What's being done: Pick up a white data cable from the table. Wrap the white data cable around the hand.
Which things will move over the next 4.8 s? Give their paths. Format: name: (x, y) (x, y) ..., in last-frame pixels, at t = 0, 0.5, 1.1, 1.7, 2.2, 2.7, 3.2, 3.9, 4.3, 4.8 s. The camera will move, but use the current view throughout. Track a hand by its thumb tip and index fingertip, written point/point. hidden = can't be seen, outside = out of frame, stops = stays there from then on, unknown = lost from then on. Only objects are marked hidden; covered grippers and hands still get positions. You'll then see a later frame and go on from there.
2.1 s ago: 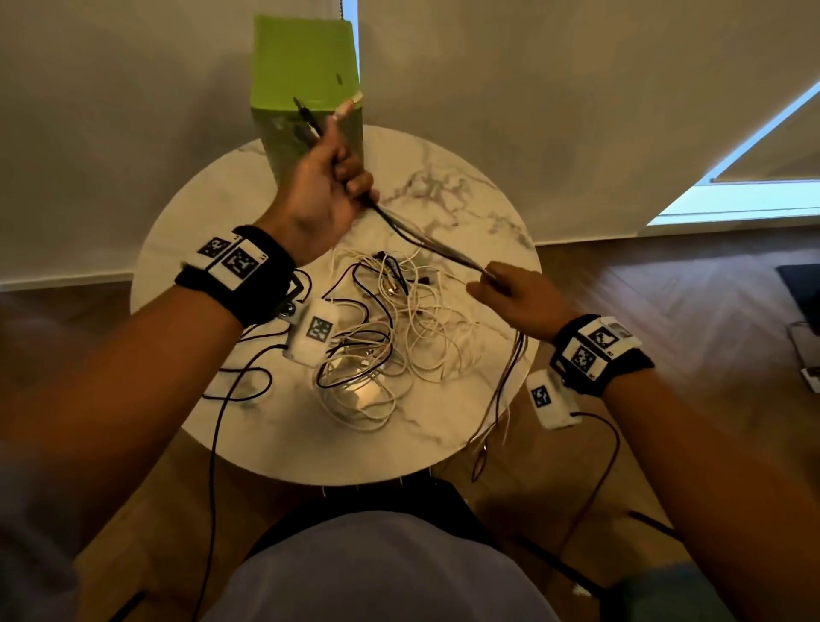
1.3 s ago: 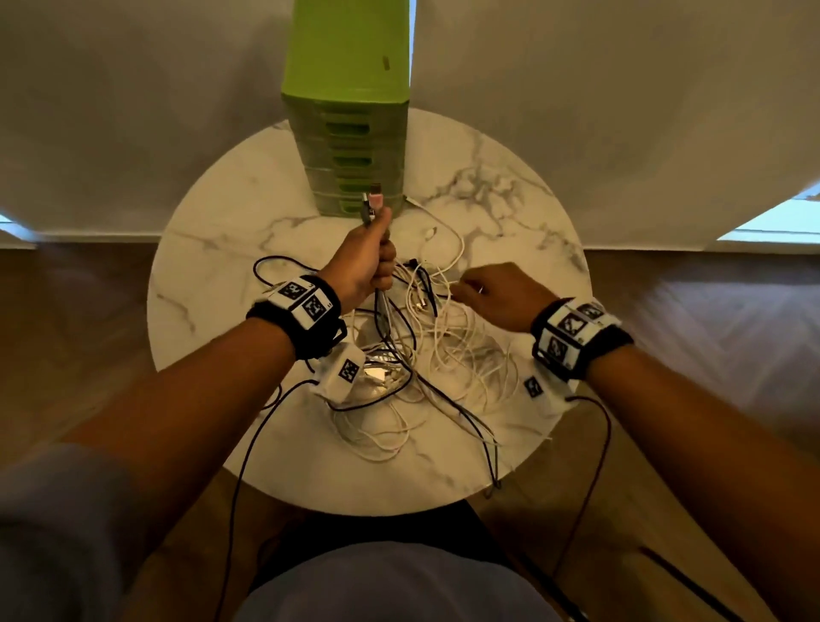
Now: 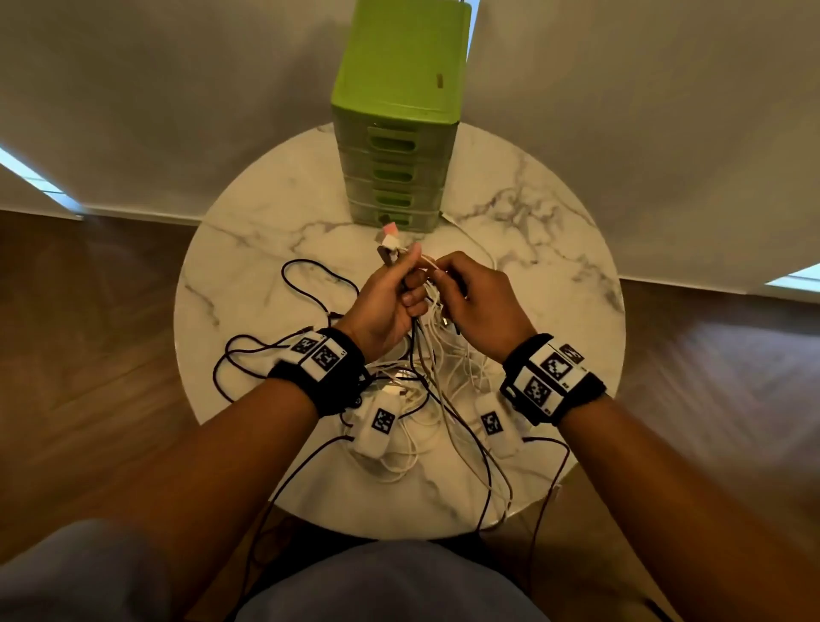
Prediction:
bundle of data cables: (414, 331) (330, 281) (390, 340) (292, 268) (378, 345) (288, 254) (452, 374) (508, 402) (483, 388) (502, 398)
white data cable: (436, 269) (421, 347) (399, 297) (409, 311) (401, 294) (381, 279) (533, 387) (580, 499) (613, 476) (569, 441)
left hand: (418, 250)/(421, 264) (279, 175)/(299, 209) (387, 233)/(428, 269) (223, 139)/(235, 187) (414, 237)/(421, 272) (235, 126)/(258, 156) (491, 269)/(494, 295) (560, 318)/(557, 350) (519, 305)/(523, 337) (544, 324)/(551, 360)
right hand: (438, 271)/(432, 275) (430, 349)/(447, 376) (396, 310)/(401, 325) (466, 344)/(486, 376) (393, 303)/(401, 309) (455, 345)/(470, 374) (538, 369)/(537, 366) (576, 425)/(589, 412) (600, 540)/(603, 479) (560, 456)/(569, 439)

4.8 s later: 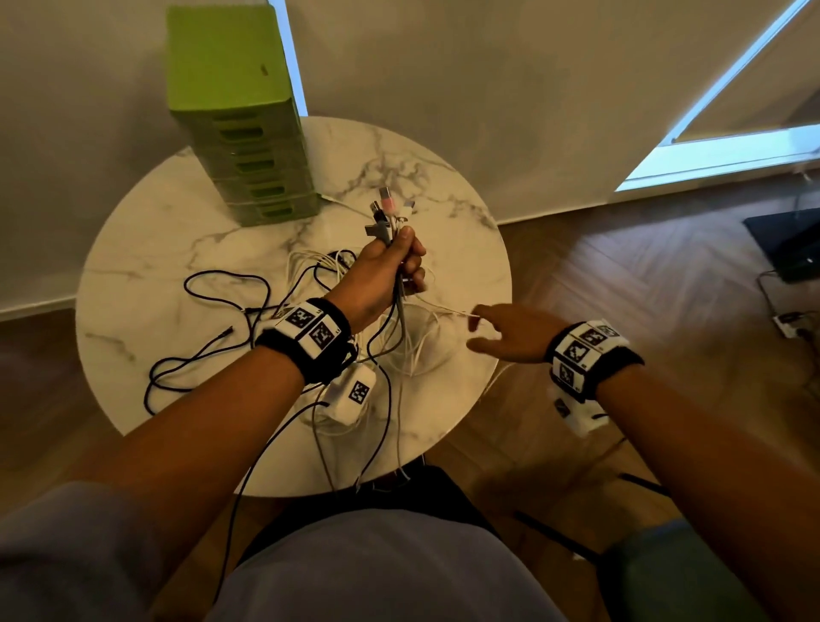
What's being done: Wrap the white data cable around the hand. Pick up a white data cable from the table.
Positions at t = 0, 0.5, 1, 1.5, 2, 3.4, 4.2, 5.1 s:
bundle of data cables: (398, 301) (388, 303) (403, 291) (327, 217) (310, 268) (324, 269) (264, 264) (274, 232)
white data cable: hidden hidden hidden hidden (352, 291) (328, 198) (307, 245) (279, 191)
left hand: (408, 230)/(422, 254) (398, 225)/(414, 254) (420, 204)/(410, 242) (262, 132)/(263, 167) (281, 194)/(281, 211) (305, 199)/(296, 215) (190, 182)/(213, 210) (246, 149)/(289, 175)
right hand: (468, 340)/(474, 328) (473, 309)/(483, 334) (372, 337)/(368, 314) (419, 269)/(439, 266) (348, 294)/(370, 324) (342, 207)/(348, 225) (339, 263)/(351, 267) (283, 206)/(296, 228)

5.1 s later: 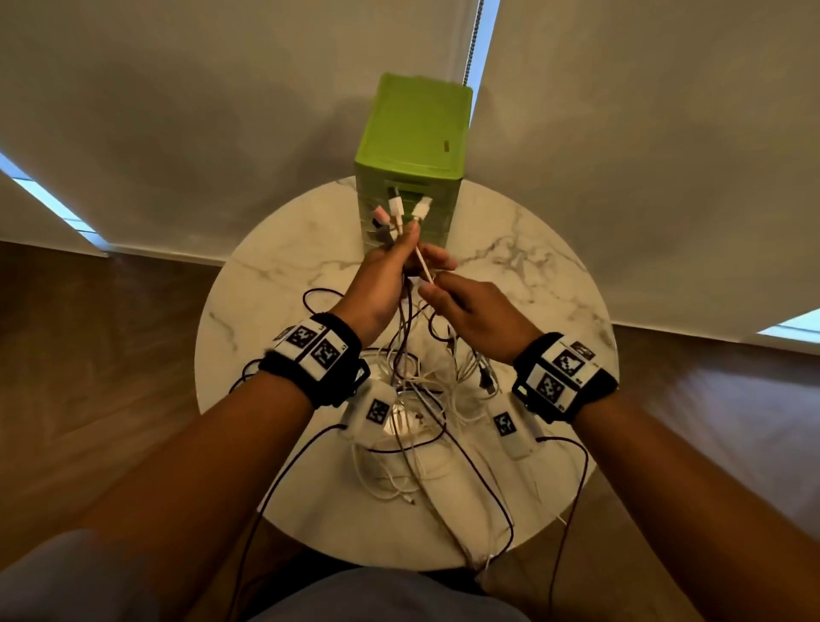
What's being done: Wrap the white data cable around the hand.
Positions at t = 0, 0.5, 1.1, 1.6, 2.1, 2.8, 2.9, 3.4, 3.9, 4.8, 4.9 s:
bundle of data cables: (407, 308) (327, 252) (381, 352) (364, 271) (471, 350) (622, 449) (628, 466) (618, 430) (626, 426) (600, 432) (600, 417)
white data cable: (427, 272) (412, 287) (448, 262) (429, 258) (523, 375) (686, 485) (702, 475) (699, 491) (618, 449) (617, 424) (634, 413)
left hand: (413, 226)/(442, 261) (275, 128)/(295, 171) (418, 249)/(441, 286) (344, 150)/(355, 174) (495, 250)/(501, 278) (709, 370)/(706, 403) (724, 391)/(722, 424) (679, 351)/(680, 392) (668, 360)/(694, 400) (670, 360)/(656, 403) (658, 343)/(649, 389)
right hand: (425, 287)/(429, 310) (476, 333)/(488, 362) (457, 260)/(456, 280) (466, 355)/(475, 381) (530, 401)/(521, 356) (675, 517)/(733, 483) (683, 499)/(738, 447) (741, 528)/(744, 542) (600, 447)/(601, 423) (608, 430)/(598, 431) (634, 426)/(619, 427)

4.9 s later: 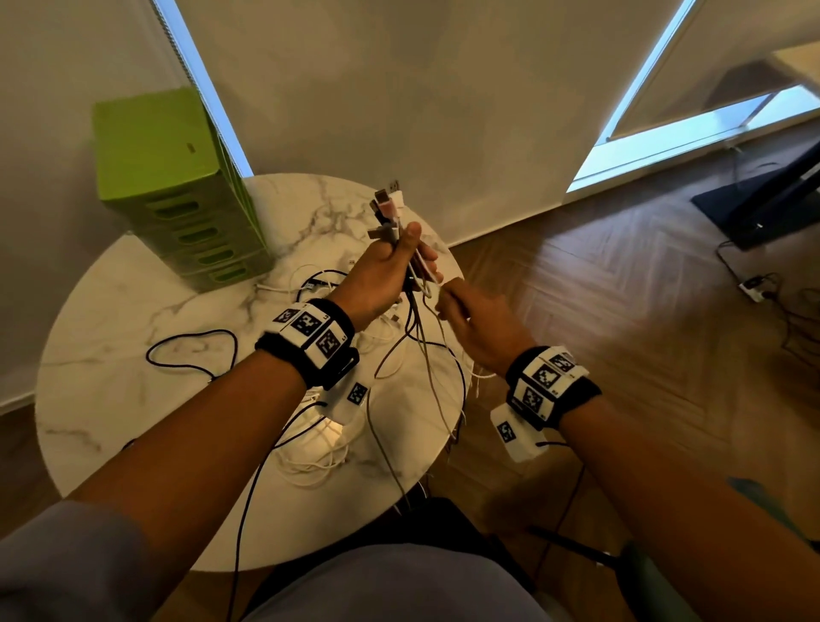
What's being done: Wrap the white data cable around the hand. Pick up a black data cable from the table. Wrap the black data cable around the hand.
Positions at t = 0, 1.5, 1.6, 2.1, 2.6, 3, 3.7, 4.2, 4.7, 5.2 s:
bundle of data cables: (413, 301) (347, 268) (332, 281) (292, 332) (271, 359) (273, 350) (284, 351) (283, 340) (249, 328) (124, 313)
black data cable: (335, 360) (335, 360) (335, 360) (335, 360) (337, 340) (318, 306) (332, 270) (318, 271) (315, 306) (274, 295)
left hand: (415, 222)/(434, 261) (301, 150)/(292, 162) (306, 165)/(313, 187) (298, 255)/(280, 276) (266, 284)/(255, 313) (246, 266)/(252, 293) (268, 274)/(277, 288) (257, 273)/(251, 290) (201, 253)/(232, 285) (3, 233)/(53, 263)
right hand: (443, 295)/(439, 302) (415, 409)/(408, 344) (402, 431)/(386, 366) (360, 311)/(362, 319) (308, 256)/(339, 279) (315, 262)/(288, 262) (310, 268)/(318, 291) (271, 279)/(280, 295) (267, 316)/(293, 331) (292, 289)/(323, 309)

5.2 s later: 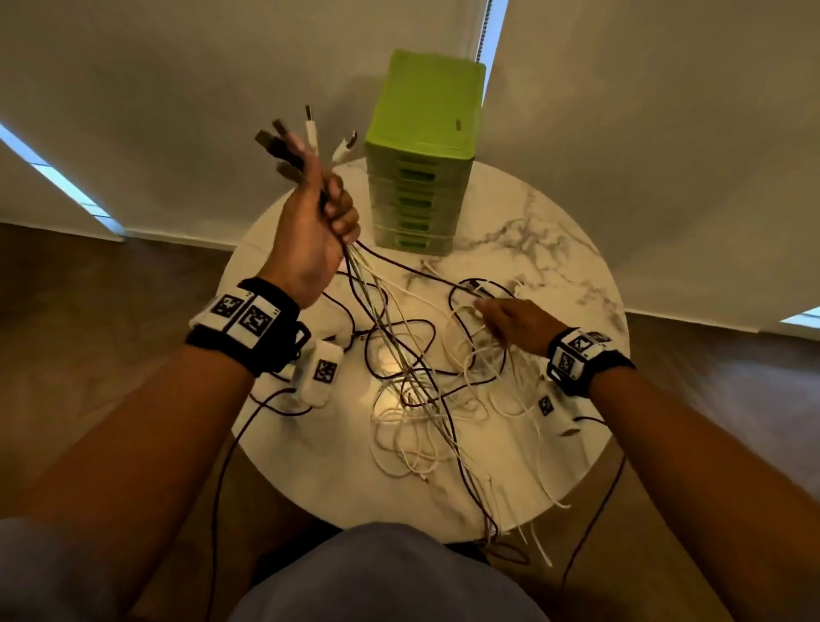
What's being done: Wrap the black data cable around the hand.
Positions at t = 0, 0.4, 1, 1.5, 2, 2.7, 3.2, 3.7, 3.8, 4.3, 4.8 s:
bundle of data cables: (354, 263) (408, 325) (348, 272) (406, 334) (332, 274) (434, 342) (524, 404) (536, 410) (528, 402) (525, 377) (533, 382)
black data cable: (429, 276) (427, 264) (419, 288) (422, 270) (408, 294) (518, 295) (587, 431) (635, 418) (620, 437) (568, 395) (594, 459)
left hand: (312, 154)/(333, 198) (423, 224)/(436, 271) (307, 158)/(325, 184) (406, 237)/(438, 257) (288, 149)/(304, 183) (460, 260)/(466, 282) (564, 342)/(578, 360) (578, 349)/(588, 371) (565, 332)/(571, 354) (556, 296)/(552, 329) (574, 300)/(558, 328)
right hand: (475, 300)/(490, 332) (434, 263)/(420, 281) (475, 323)/(485, 349) (421, 278)/(419, 313) (465, 337)/(477, 373) (527, 315)/(521, 334) (613, 481)/(611, 464) (630, 452)/(617, 455) (639, 470)/(628, 476) (551, 401)/(566, 377) (569, 434)/(599, 373)

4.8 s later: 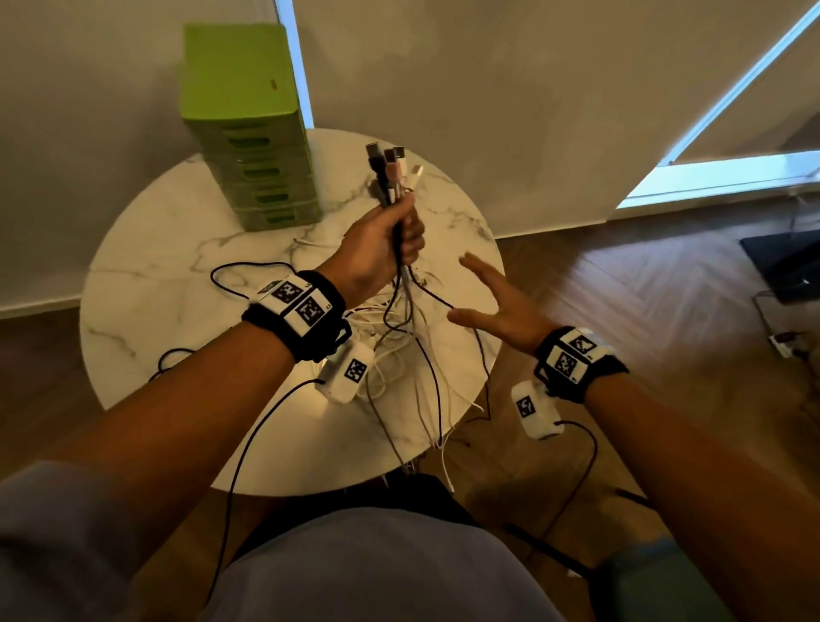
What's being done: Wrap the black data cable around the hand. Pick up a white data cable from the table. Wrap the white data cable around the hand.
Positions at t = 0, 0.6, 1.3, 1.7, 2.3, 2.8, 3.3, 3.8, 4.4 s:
bundle of data cables: (402, 280) (386, 249) (362, 285) (340, 288) (335, 284) (335, 266) (297, 295) (289, 291) (246, 310)
black data cable: (464, 318) (443, 273) (390, 339) (426, 307) (412, 296) (393, 278) (376, 310) (369, 341) (341, 346)
white data cable: hidden hidden hidden (403, 255) (391, 212) (331, 206) (313, 236) (299, 278) (301, 222)
left hand: (410, 198)/(403, 223) (355, 162)/(347, 191) (374, 195)/(359, 212) (340, 215)/(323, 232) (335, 216)/(319, 237) (317, 194)/(315, 212) (284, 211)/(278, 230) (247, 213)/(263, 239) (235, 209)/(266, 256)
right hand: (451, 316)/(462, 263) (452, 311)/(477, 324) (392, 382)/(397, 366) (412, 249)/(408, 257) (398, 206)/(396, 203) (335, 206)/(341, 213) (324, 251)/(334, 263) (313, 282)/(343, 313) (339, 228)/(356, 256)

